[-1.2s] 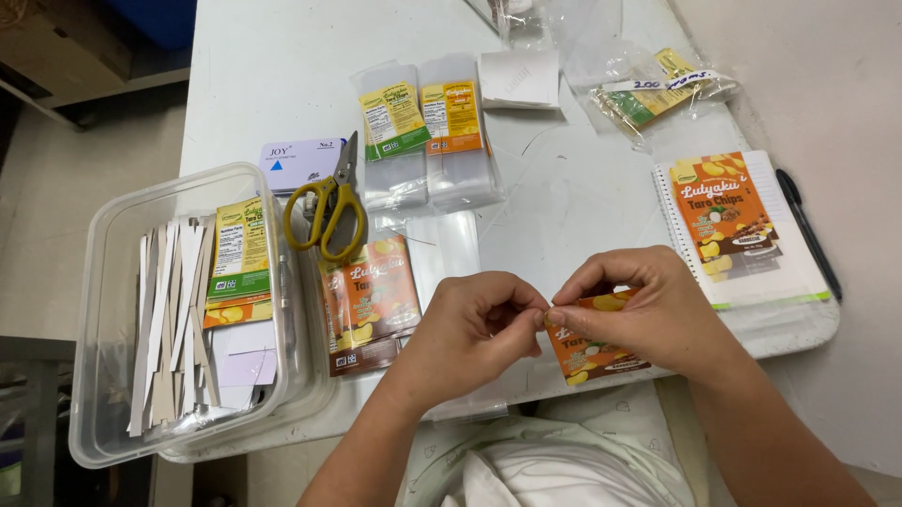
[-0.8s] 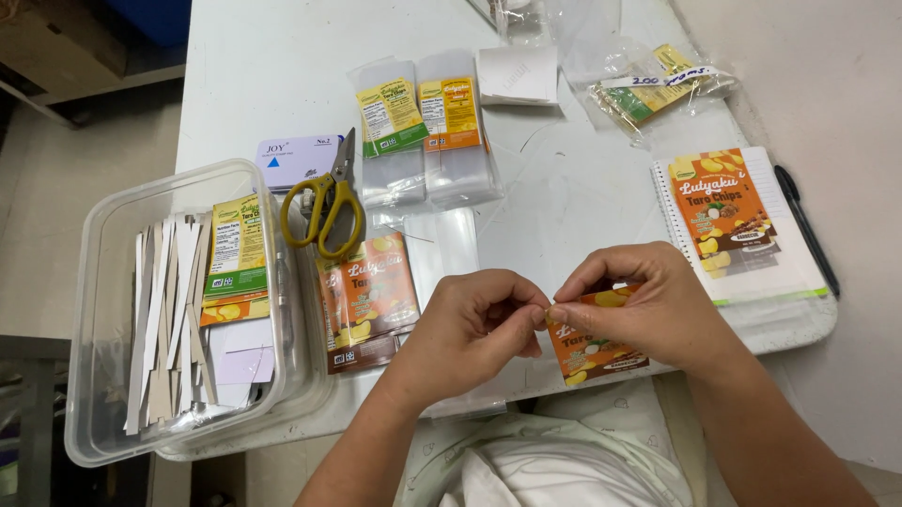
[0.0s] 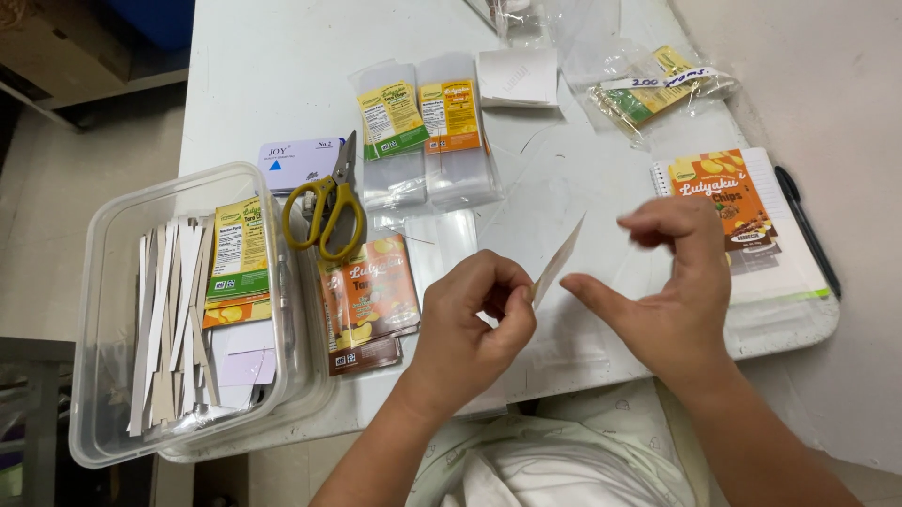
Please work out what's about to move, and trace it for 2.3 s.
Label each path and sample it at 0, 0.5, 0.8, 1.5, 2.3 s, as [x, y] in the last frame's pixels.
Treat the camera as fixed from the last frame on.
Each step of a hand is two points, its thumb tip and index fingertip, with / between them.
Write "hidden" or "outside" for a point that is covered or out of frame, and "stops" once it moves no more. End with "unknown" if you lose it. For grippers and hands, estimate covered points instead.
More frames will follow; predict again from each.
orange taro chips sticker label: [558, 262] [526, 250] [526, 242] [565, 241] [562, 264]
left hand: [523, 297]/[526, 302] [540, 299]/[549, 301] [549, 296]/[532, 278] [520, 255]/[512, 218] [544, 249]/[543, 246]
right hand: [564, 282]/[620, 224] [562, 294]/[560, 274] [560, 291]/[557, 274] [586, 275]/[577, 251] [562, 246]/[568, 244]

